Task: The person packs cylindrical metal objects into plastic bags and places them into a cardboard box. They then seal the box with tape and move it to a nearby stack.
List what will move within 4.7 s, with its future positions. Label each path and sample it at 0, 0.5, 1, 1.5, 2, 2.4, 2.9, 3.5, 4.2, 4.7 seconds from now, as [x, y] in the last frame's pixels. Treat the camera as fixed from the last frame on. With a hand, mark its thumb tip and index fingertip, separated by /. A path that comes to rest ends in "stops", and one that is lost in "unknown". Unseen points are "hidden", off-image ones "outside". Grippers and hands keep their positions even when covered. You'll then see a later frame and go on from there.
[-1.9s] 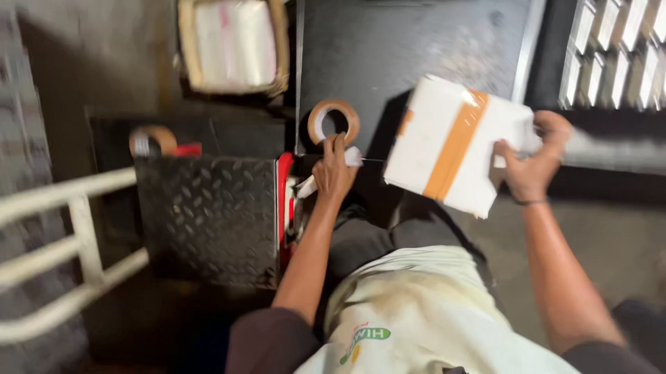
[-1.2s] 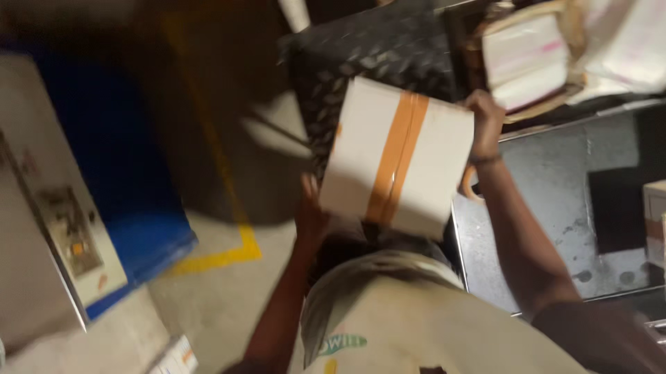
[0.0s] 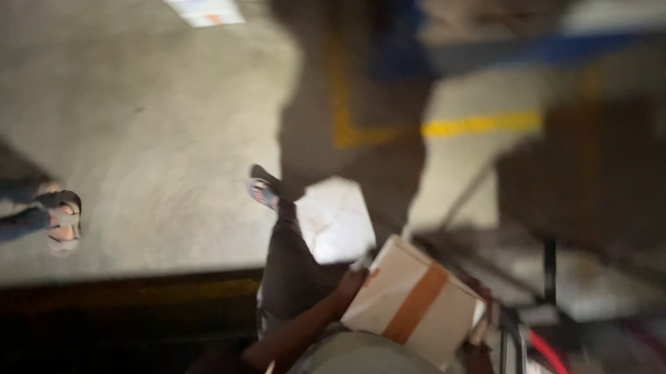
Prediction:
white box sealed with brown tape: [414, 301] [169, 134] outside hidden hidden hidden hidden hidden hidden hidden
thin bundle of clear plastic bags: hidden hidden hidden [275, 180] [418, 355] outside outside outside outside outside
left hand: [372, 270]/[372, 271] [163, 175]/[182, 175] outside [260, 181]/[266, 181] [406, 362]/[402, 359] outside outside outside outside outside
right hand: [495, 292]/[472, 277] [106, 57]/[116, 71] outside [200, 130]/[202, 131] outside outside outside outside outside outside

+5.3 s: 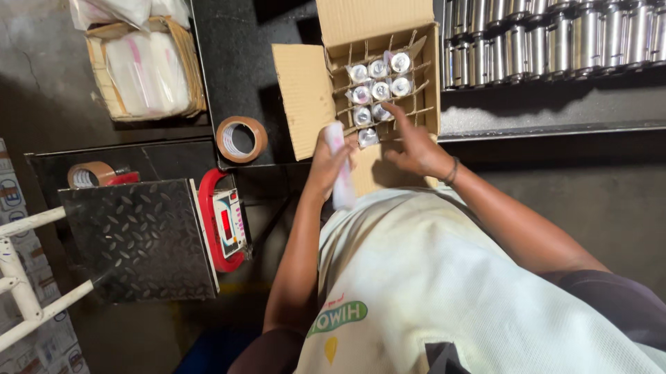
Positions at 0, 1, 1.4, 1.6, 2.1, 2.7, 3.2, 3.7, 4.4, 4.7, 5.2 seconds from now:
thin bundle of clear plastic bags: [338, 164] [365, 121] [423, 147] [336, 158] [329, 159] [415, 133] [390, 104] [393, 114] hidden hidden hidden
shiny metal cylinder: hidden [500, 49] [413, 126] [386, 155] [370, 149] [349, 140] stops
shiny metal cylinder: hidden hidden hidden hidden hidden hidden hidden [418, 116] [347, 120] stops
clear plastic bag: hidden [398, 120] [385, 118] [375, 149] [364, 145] [350, 139] hidden hidden hidden hidden hidden
left hand: [354, 145]/[346, 127] [376, 115]/[370, 115] [412, 136]/[416, 121] [340, 134]/[343, 132] [337, 146]/[335, 133] [430, 137]/[424, 141] [390, 116]/[380, 133] [430, 128]/[428, 128] [344, 153]/[334, 143] [198, 92]/[187, 83] [159, 95]/[155, 87]
right hand: [382, 153]/[380, 114] [484, 71]/[508, 74] [423, 134]/[424, 114] [382, 138]/[369, 138] [352, 131]/[353, 122] [418, 166]/[400, 110] [479, 101]/[520, 64] [430, 136]/[424, 116] [361, 128]/[354, 110] [400, 122]/[403, 118] [416, 134]/[416, 127]

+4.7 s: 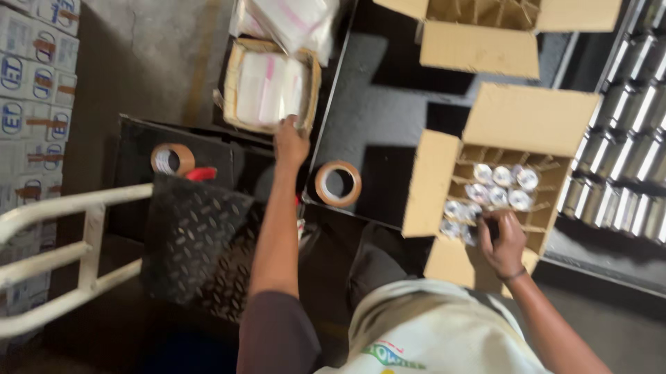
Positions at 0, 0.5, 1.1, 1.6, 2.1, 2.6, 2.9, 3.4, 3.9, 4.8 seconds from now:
thick bundle of pink-striped plastic bags: [271, 88] [271, 88] [271, 88] [278, 92] [297, 86] [508, 219] [526, 281] [515, 285] [534, 238] [571, 372]
left hand: [306, 121]/[300, 109] [259, 104]/[258, 96] [277, 104]/[273, 106] [274, 103]/[269, 99] [293, 86]/[291, 87] [457, 191]/[454, 192] [467, 267]/[494, 215] [457, 263]/[467, 235] [491, 187]/[494, 172] [558, 340]/[573, 347]
right hand: [484, 218]/[489, 215] [495, 233]/[497, 227] [491, 235]/[493, 227] [488, 233]/[491, 226] [482, 220]/[485, 214] [473, 230]/[488, 200] [504, 266]/[500, 235] [507, 275]/[503, 249] [505, 268]/[510, 242] [483, 295]/[477, 288]

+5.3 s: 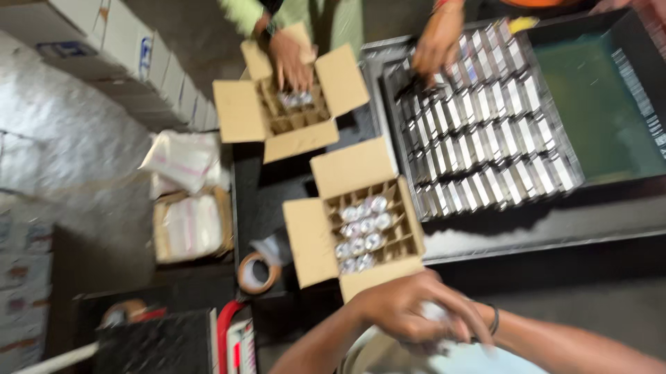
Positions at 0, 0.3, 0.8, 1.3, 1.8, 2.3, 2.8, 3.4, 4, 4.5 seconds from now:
thick bundle of pink-striped plastic bags: [435, 314] [375, 225] [341, 224] [361, 220] [365, 244] [359, 232] [354, 232] [331, 313] [341, 305] [352, 271]
shiny metal cylinder: hidden hidden hidden hidden hidden [434, 201] [399, 232] [374, 294] [342, 223] hidden
clear plastic bag: hidden hidden hidden hidden [435, 241] [374, 221] [369, 219] [374, 294] [342, 223] hidden
left hand: [425, 270]/[433, 258] [359, 194]/[358, 191] [366, 229]/[364, 218] [352, 207]/[359, 203] [369, 229]/[377, 225] [371, 238]/[366, 227] [371, 234]/[365, 235] [332, 277]/[336, 288] [336, 288]/[342, 279] [369, 247]/[366, 245]
right hand: [460, 355]/[475, 349] [388, 239]/[382, 221] [373, 251]/[373, 235] [377, 245]/[372, 241] [441, 224]/[439, 233] [424, 214]/[426, 187] [421, 222]/[408, 238] [382, 290]/[376, 281] [345, 235]/[343, 223] [386, 248]/[389, 244]

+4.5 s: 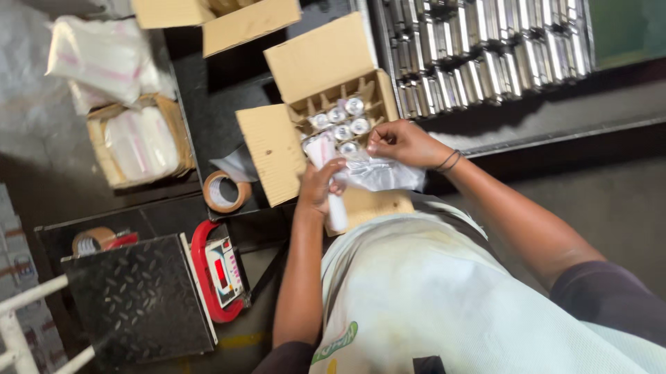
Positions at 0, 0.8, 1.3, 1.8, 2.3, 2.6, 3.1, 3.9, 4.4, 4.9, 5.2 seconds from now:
thick bundle of pink-striped plastic bags: [329, 182] [337, 148] [325, 207] [341, 187] [316, 144] [334, 142] [321, 197] [348, 140] [357, 171] [339, 151] [388, 162]
shiny metal cylinder: hidden [381, 143] [302, 125] stops
shiny metal cylinder: hidden hidden hidden hidden hidden [422, 58] [357, 158] [300, 111] stops
shiny metal cylinder: hidden hidden hidden hidden hidden hidden hidden hidden hidden [481, 77] [367, 142]
clear plastic bag: [380, 173] [356, 126] [305, 123] [305, 128] hidden hidden hidden hidden hidden hidden hidden
clear plastic bag: hidden hidden hidden hidden [342, 132] [359, 127] [350, 158] [296, 114] hidden hidden hidden
clear plastic bag: hidden hidden hidden hidden hidden hidden hidden [377, 141] [385, 167] [365, 133] [352, 138]
left hand: [346, 156]/[343, 153] [355, 147]/[351, 139] [323, 179]/[322, 180] [319, 168]/[319, 156] [334, 146]/[323, 143] [348, 139]/[340, 141] [316, 164]/[321, 167] [366, 147]/[357, 146] [383, 166]/[380, 166] [352, 146]/[344, 147] [384, 158]/[385, 150]
right hand: [365, 157]/[368, 152] [403, 139]/[401, 133] [299, 140]/[299, 132] [340, 163]/[344, 158] [410, 92]/[431, 66] [424, 62]/[431, 86] [360, 162]/[357, 137] [384, 153]/[392, 118] [381, 178]/[376, 143] [470, 98]/[485, 111] [396, 156]/[387, 140]

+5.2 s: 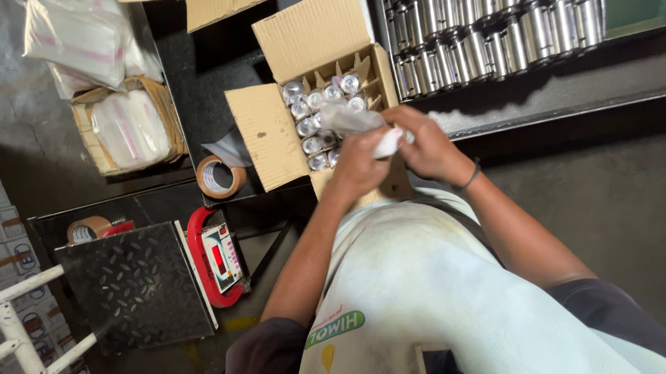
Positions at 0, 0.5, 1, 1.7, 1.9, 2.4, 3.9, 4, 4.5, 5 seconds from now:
thick bundle of pink-striped plastic bags: [386, 143] [335, 186] [355, 128] [361, 141] [349, 152] [348, 174] [358, 113] [319, 128] [339, 189] [342, 162]
shiny metal cylinder: [364, 123] [352, 150] [352, 150] [352, 150] [352, 150] [352, 150] [352, 150] [352, 150] [352, 150] hidden
shiny metal cylinder: hidden hidden hidden [380, 129] [386, 158] [371, 142] stops
clear plastic bag: [349, 118] [351, 150] hidden hidden hidden hidden hidden hidden hidden hidden
clear plastic bag: hidden hidden [377, 155] [352, 116] [384, 151] [371, 143] hidden hidden hidden hidden
left hand: [382, 139]/[383, 130] [337, 165]/[342, 157] [373, 134]/[360, 132] [372, 141]/[371, 129] [361, 131]/[367, 131] [351, 150]/[354, 144] [384, 109]/[387, 111] [336, 115]/[336, 111] [330, 167]/[336, 157] [363, 161]/[353, 159]
right hand: [394, 137]/[385, 120] [369, 172]/[361, 129] [392, 145]/[403, 118] [405, 140]/[404, 130] [388, 146]/[382, 127] [382, 152]/[386, 129] [386, 148]/[382, 122] [371, 160]/[367, 135] [368, 169]/[368, 159] [380, 163]/[371, 139]

